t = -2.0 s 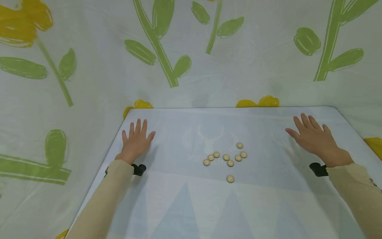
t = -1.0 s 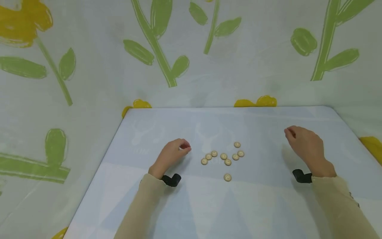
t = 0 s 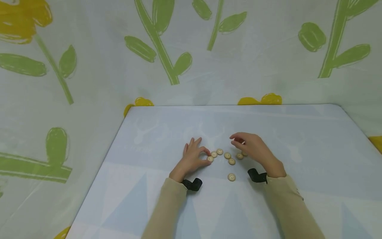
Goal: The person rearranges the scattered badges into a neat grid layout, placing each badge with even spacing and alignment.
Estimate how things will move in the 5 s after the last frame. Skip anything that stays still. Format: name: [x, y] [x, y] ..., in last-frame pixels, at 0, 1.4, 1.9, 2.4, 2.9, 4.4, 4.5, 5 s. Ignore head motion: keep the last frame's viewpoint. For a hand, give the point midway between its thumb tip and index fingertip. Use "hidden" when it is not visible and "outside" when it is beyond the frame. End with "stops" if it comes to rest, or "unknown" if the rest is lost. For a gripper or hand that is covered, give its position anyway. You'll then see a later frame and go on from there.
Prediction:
round cream badge: [214, 155] [215, 154] [217, 154] [216, 149] [218, 144] [212, 145] stops
right hand: [231, 142] [214, 155] [216, 155] [215, 151] [217, 144] [211, 144] stops

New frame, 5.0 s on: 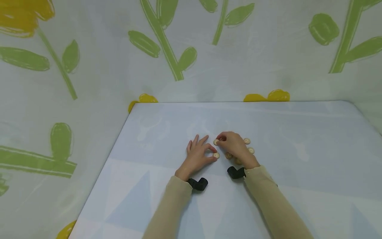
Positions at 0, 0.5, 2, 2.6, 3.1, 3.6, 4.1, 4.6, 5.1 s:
round cream badge: [229, 156] [229, 156] [229, 156] [229, 156] [229, 156] [227, 155] [228, 155] [227, 151] [227, 138]
right hand: [215, 142] [215, 142] [217, 141] [225, 142] [225, 152] [225, 157] [225, 158] [224, 152] [225, 139]

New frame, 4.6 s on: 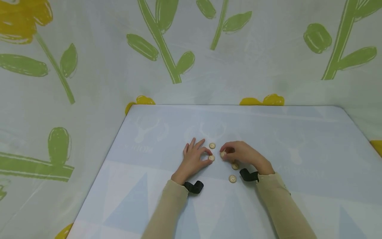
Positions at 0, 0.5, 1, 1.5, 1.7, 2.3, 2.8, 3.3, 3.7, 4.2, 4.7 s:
round cream badge: [223, 154] [224, 141] [222, 137] [221, 134] [221, 132] [218, 133] [217, 134] [214, 135] stops
right hand: [221, 155] [221, 142] [220, 138] [219, 134] [219, 132] [217, 134] [216, 135] [214, 135] stops

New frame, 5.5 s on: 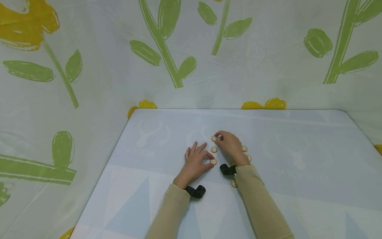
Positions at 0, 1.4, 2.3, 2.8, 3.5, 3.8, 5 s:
right hand: [214, 139] [219, 134] [235, 139] [242, 144] [242, 149] stops

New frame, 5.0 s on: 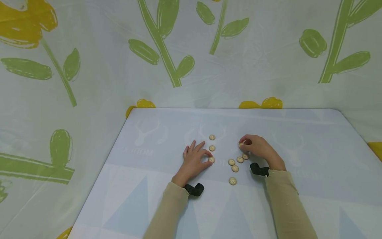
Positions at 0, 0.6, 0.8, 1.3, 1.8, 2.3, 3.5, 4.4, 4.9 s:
round cream badge: [241, 145] [240, 144] [240, 143] [236, 144] [233, 144] [231, 143] [226, 142] [225, 138] [226, 138]
right hand: [240, 146] [239, 144] [238, 143] [234, 144] [231, 144] [229, 144] [224, 142] [225, 138] [225, 138]

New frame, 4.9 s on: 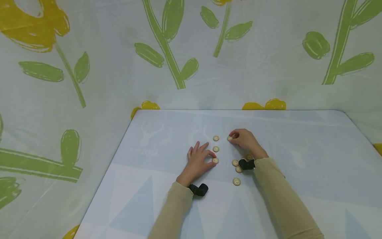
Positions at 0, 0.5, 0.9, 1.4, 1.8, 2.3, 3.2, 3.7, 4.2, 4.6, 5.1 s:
right hand: [229, 139] [229, 139] [229, 139] [229, 140] [229, 139] [229, 139] [229, 139] [235, 135] [238, 137] [240, 140] [244, 144]

